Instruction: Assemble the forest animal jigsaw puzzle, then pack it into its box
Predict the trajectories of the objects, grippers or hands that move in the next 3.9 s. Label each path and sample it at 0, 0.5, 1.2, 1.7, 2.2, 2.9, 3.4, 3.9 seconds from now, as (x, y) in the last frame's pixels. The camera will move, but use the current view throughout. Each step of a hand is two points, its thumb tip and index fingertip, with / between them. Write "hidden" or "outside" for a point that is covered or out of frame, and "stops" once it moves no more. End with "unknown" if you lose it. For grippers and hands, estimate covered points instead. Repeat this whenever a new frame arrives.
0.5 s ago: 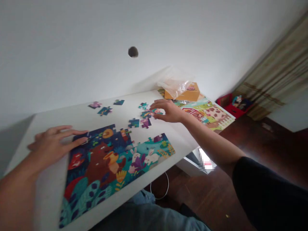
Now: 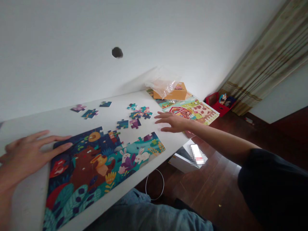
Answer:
teal and navy puzzle piece: (123, 124) (123, 124) (123, 124) (121, 126) (117, 122) (103, 129) (100, 131) (97, 133)
right hand: (161, 132)/(154, 125) (154, 135)/(144, 124) (139, 124)/(133, 112) (124, 132)/(119, 124) (117, 127)/(110, 123) (108, 131)/(98, 126) (107, 133)/(100, 133) (106, 136)/(101, 133)

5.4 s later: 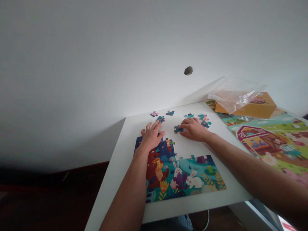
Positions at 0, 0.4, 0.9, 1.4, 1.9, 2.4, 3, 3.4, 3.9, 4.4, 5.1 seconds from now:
teal and navy puzzle piece: (178, 129) (177, 131) (177, 131) (171, 127) stops
purple and pink edge puzzle piece: (195, 132) (195, 132) (195, 132) (195, 132) (195, 132) (188, 137) (202, 149) (205, 148) (205, 149) (201, 143) (195, 141)
left hand: (163, 132)/(162, 124) (162, 130)/(161, 126) (171, 135)/(174, 132) (163, 131)/(167, 129) (164, 132)/(166, 129) (165, 131)/(166, 129) (165, 132)/(166, 130) (165, 131)/(166, 129) (165, 131)/(165, 129) (165, 130)/(166, 129) (181, 137)/(181, 138)
right hand: (181, 133)/(178, 129) (180, 134)/(178, 129) (194, 120)/(195, 116) (191, 126)/(188, 118) (205, 116)/(202, 113) (189, 141)/(193, 136) (204, 151)/(200, 146) (202, 145)/(196, 144) (199, 149)/(197, 147) (193, 139)/(189, 138) (196, 143)/(180, 134)

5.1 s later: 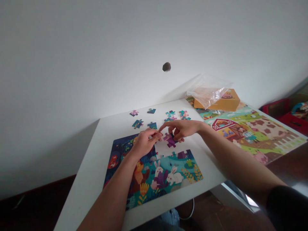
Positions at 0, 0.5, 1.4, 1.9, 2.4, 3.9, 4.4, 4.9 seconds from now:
purple and pink edge puzzle piece: (171, 139) (184, 146) (182, 145) (168, 146) stops
pink and lilac puzzle piece: (174, 121) (174, 121) (174, 121) (174, 121) (174, 121) (192, 101) (181, 107) (162, 133)
left hand: (161, 135)/(162, 137) (159, 137)/(161, 135) (158, 136)/(162, 136) (169, 162)/(183, 149) (162, 163)/(177, 150) unknown
right hand: (176, 140)/(161, 133) (186, 150)/(186, 145) (186, 151)/(179, 136) (187, 112)/(189, 109) (177, 121)/(179, 112) (194, 99)/(197, 102) (184, 104)/(185, 106) (162, 130)/(162, 127)

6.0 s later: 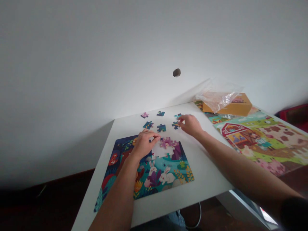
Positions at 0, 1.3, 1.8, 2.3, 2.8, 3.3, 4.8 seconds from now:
pink and lilac puzzle piece: (166, 142) (163, 135) (161, 136) (162, 135) (162, 134) (162, 135) (163, 137)
teal and pink puzzle piece: hidden (169, 148) (167, 148) (167, 149) (168, 150) (166, 150) (166, 154)
left hand: (160, 137)/(161, 138) (161, 139)/(163, 139) (162, 139)/(164, 135) (166, 143)/(169, 142) (166, 144)/(168, 144) (160, 144)/(163, 140) (166, 160)/(165, 133)
right hand: (179, 123)/(179, 121) (166, 140)/(163, 140) (168, 137)/(171, 140) (171, 134)/(174, 138) (170, 136)/(174, 138) (168, 154)/(168, 144) (167, 151)/(166, 146)

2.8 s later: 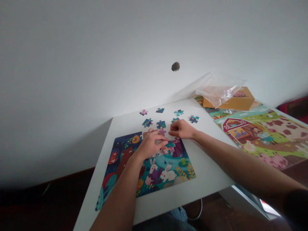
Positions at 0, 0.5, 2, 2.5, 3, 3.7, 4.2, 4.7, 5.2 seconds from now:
teal and pink puzzle piece: (168, 148) (167, 147) (165, 151) (163, 151) (165, 142) stops
left hand: (166, 141)/(168, 141) (160, 141)/(163, 137) (166, 157)/(165, 130) (168, 161)/(166, 131) (157, 138)/(160, 133) (160, 136)/(160, 132) stops
right hand: (170, 133)/(174, 135) (169, 151)/(168, 141) (168, 148)/(166, 144) (170, 149)/(165, 145) (167, 138)/(166, 135) (164, 138)/(168, 137) (164, 137)/(167, 135) (163, 140)/(167, 133) (170, 145)/(166, 135)

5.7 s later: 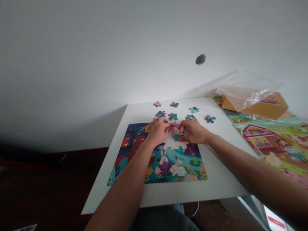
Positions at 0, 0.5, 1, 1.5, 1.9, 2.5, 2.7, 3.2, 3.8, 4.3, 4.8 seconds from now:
pink and lilac puzzle piece: (173, 125) (174, 126) (175, 126) (174, 128) (175, 130) (177, 133) (177, 134) (178, 134) (181, 133) (179, 132) (179, 130)
teal and pink puzzle piece: (177, 134) (176, 135) (176, 135) (176, 137) (176, 139) (178, 143) (179, 143) (179, 144) (181, 142) stops
left hand: (171, 128)/(174, 125) (175, 129)/(174, 125) (174, 130)/(175, 125) (173, 132)/(175, 128) (173, 133)/(175, 129) (177, 137)/(178, 131) (179, 139)/(179, 132) (181, 143)/(179, 133) (182, 144)/(183, 141) (176, 133)/(177, 132) (178, 139)/(178, 128)
right hand: (179, 140)/(180, 130) (177, 138)/(181, 132) (180, 131)/(179, 130) (180, 143)/(175, 129) (180, 144)/(176, 131) (184, 146)/(179, 135) (183, 143)/(179, 135) (184, 145)/(179, 136) (186, 138)/(183, 127) (184, 142)/(179, 125) (182, 134)/(180, 125)

